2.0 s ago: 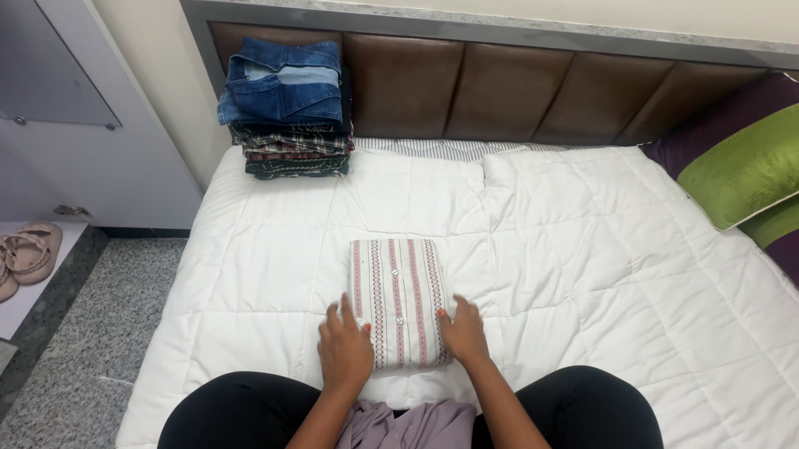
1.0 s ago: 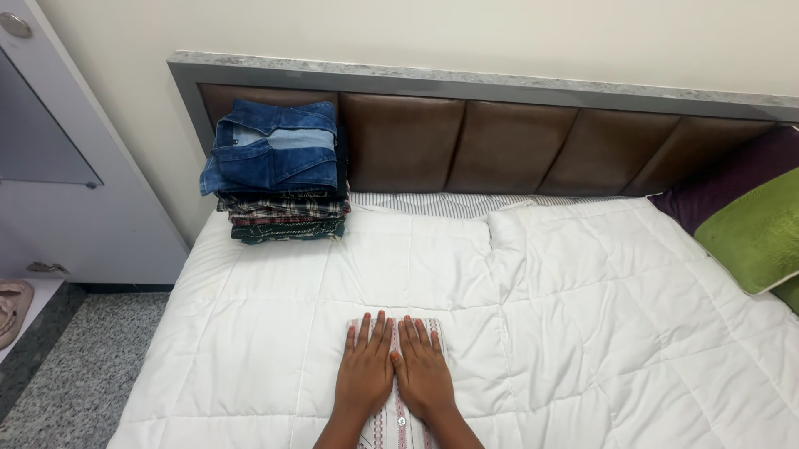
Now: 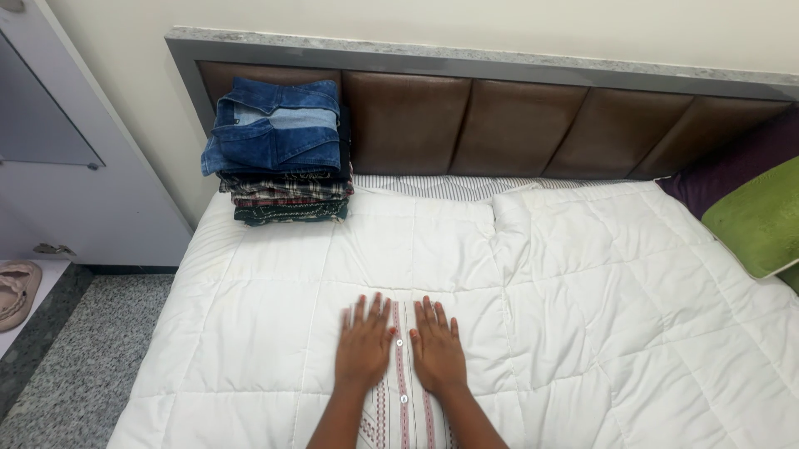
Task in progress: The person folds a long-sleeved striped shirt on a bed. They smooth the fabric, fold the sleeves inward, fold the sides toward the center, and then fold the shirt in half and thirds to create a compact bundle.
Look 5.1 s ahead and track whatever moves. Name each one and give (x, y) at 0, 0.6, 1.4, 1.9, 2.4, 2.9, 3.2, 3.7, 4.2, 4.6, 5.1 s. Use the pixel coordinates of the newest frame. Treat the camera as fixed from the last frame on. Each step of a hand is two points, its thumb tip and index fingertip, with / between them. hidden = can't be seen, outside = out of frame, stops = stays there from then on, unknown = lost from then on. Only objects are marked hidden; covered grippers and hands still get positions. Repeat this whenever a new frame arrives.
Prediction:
white and red striped shirt: (401, 370) (401, 370) (401, 370) (401, 370) (411, 380) (401, 349) (407, 375) (407, 369) (409, 369) (399, 372) (402, 370)
left hand: (393, 327)/(388, 300) (385, 334)/(378, 305) (381, 349)/(370, 318) (411, 396)/(395, 360) (383, 389)/(365, 385) (470, 393)/(439, 365) (402, 386)/(394, 347) (376, 334)/(372, 320) (390, 323)/(381, 319) (390, 346)/(383, 314) (381, 330)/(377, 327)
right hand: (412, 330)/(419, 302) (410, 336)/(420, 308) (434, 355)/(447, 326) (424, 382)/(439, 350) (428, 385)/(438, 352) (469, 365)/(432, 356) (444, 365)/(453, 354) (444, 339)/(446, 325) (436, 337)/(445, 329) (430, 331)/(438, 319) (389, 323)/(399, 319)

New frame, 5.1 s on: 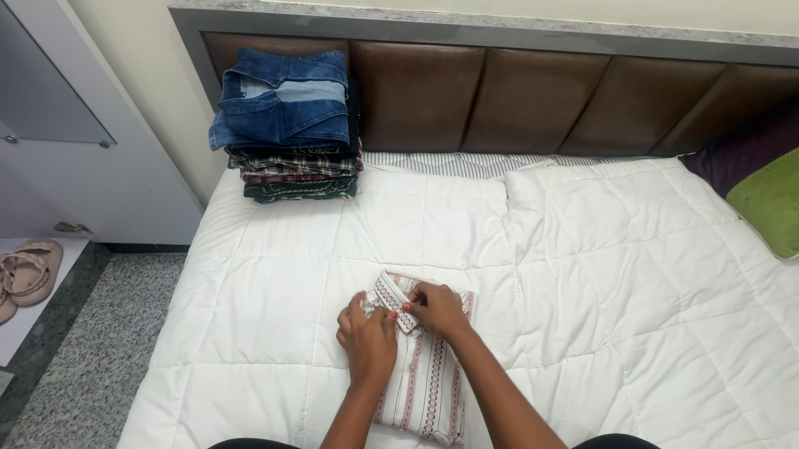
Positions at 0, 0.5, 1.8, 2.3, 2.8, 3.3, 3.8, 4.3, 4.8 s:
left hand: (393, 315)/(389, 313) (397, 292)/(398, 295) (405, 344)/(412, 318) (399, 360)/(381, 325) (362, 376)/(354, 356) (383, 299)/(371, 291) (378, 294)/(368, 296) (411, 350)/(402, 316) (396, 349)/(366, 318)
right hand: (401, 309)/(411, 305) (399, 324)/(412, 312) (471, 319)/(473, 308) (415, 380)/(442, 346) (441, 366)/(463, 338) (467, 346)/(482, 327) (463, 328)/(470, 318) (417, 364)/(434, 333) (455, 356)/(485, 338)

